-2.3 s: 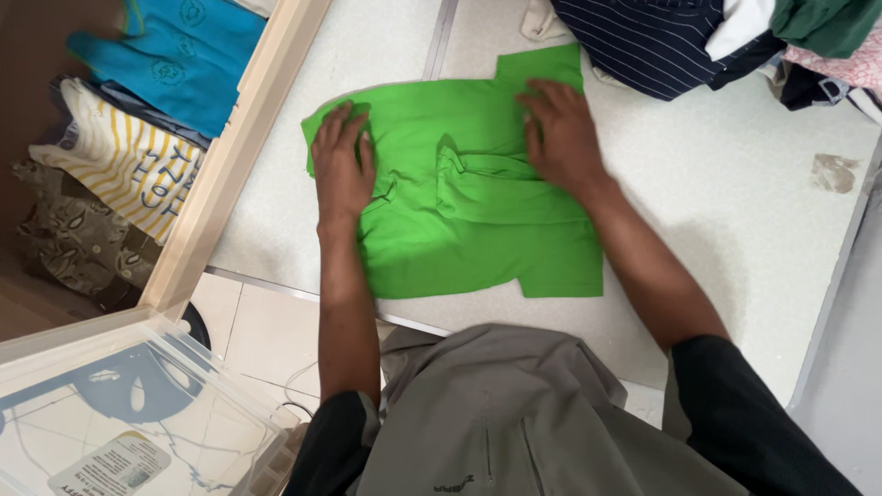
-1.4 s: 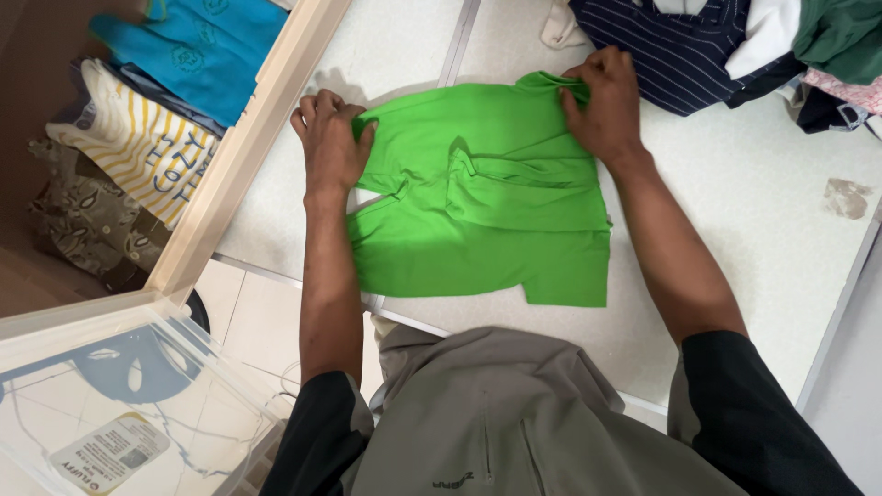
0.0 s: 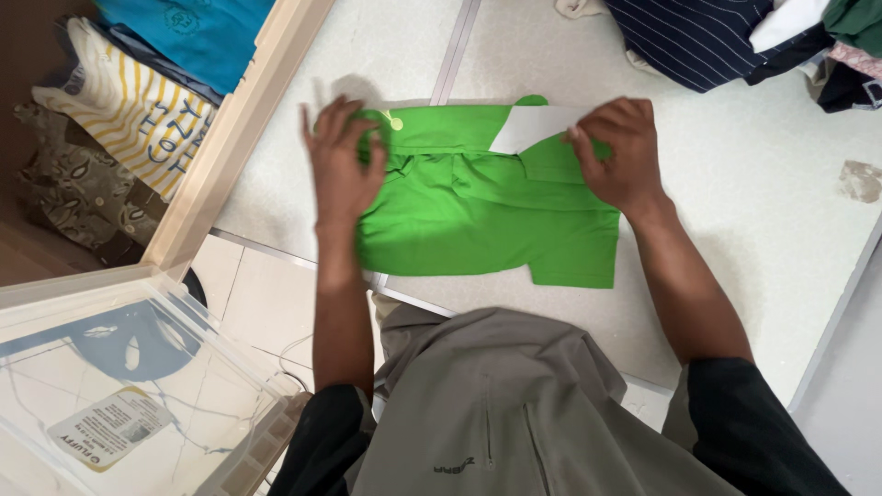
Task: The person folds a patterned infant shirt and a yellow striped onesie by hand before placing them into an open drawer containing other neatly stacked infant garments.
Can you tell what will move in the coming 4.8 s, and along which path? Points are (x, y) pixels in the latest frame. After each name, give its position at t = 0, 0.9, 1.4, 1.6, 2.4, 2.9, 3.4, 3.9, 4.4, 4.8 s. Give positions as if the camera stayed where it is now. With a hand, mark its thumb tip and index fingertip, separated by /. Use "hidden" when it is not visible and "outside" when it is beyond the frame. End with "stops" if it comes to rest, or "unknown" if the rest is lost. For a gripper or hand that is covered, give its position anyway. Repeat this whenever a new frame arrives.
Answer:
green infant romper: (477, 187) (469, 195) (467, 162) (459, 157) (469, 167) (471, 166) (473, 156) (467, 142) stops
left hand: (378, 140)/(381, 131) (410, 162)/(390, 124) (400, 117)/(388, 86) (377, 117)/(374, 100) (409, 237)/(394, 206) (403, 244)/(393, 228) (392, 207)/(387, 206) (394, 204)/(373, 189) (374, 184)/(356, 175) (356, 169)/(347, 167)
right hand: (566, 134)/(566, 141) (475, 199)/(473, 135) (485, 156)/(478, 104) (511, 126)/(493, 105) (546, 263)/(537, 230) (583, 227)/(578, 218) (572, 181)/(580, 172) (566, 135)/(577, 131) (567, 135)/(582, 121) (525, 157)/(536, 129)

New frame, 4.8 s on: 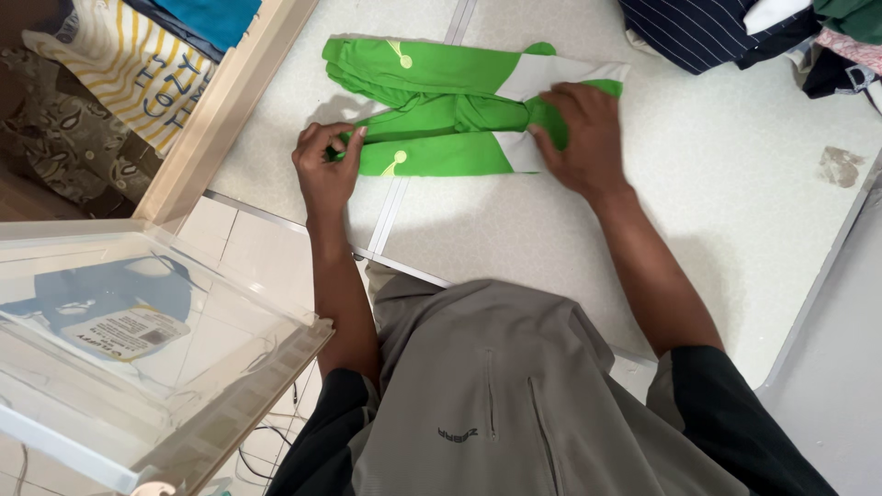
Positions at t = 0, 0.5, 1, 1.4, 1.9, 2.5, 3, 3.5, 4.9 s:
green infant romper: (477, 110) (511, 109) (521, 116) (529, 121) (522, 120) (521, 115) (499, 108) (534, 116) (574, 137)
left hand: (362, 132)/(352, 130) (387, 162)/(370, 134) (380, 149)/(369, 125) (387, 150)/(380, 136) (387, 144)/(377, 128) (386, 139)/(368, 128) (360, 125)/(340, 121) (505, 144)/(494, 137) (554, 121)/(560, 88)
right hand: (536, 127)/(549, 98) (553, 143)/(571, 97) (565, 153)/(581, 106) (533, 162)/(541, 115) (506, 160)/(514, 115) (427, 57)/(395, 37) (424, 50)/(393, 22) (546, 53)/(534, 38) (593, 111)/(582, 82)

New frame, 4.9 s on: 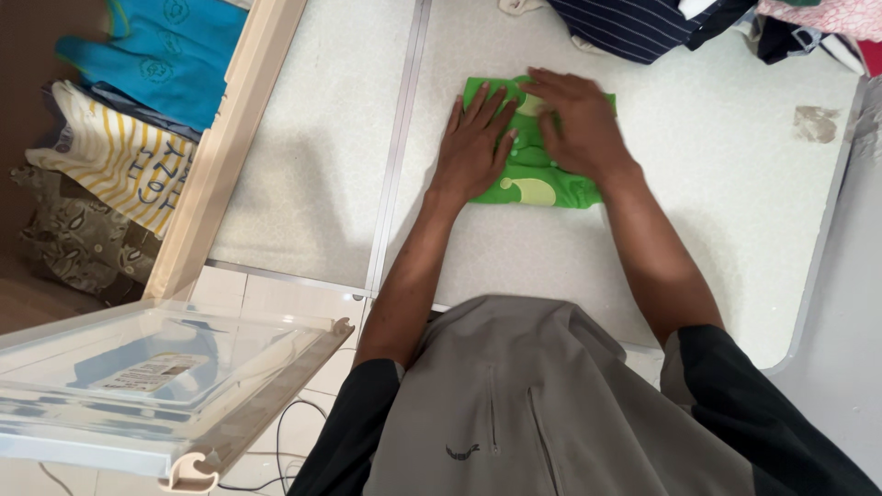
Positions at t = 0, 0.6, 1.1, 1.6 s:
left hand: (512, 133)/(513, 100) (501, 131)/(504, 99) (534, 185)/(510, 96) (539, 166)/(505, 87)
right hand: (546, 116)/(529, 92) (574, 149)/(579, 125) (568, 180)/(586, 164) (576, 155)/(592, 128)

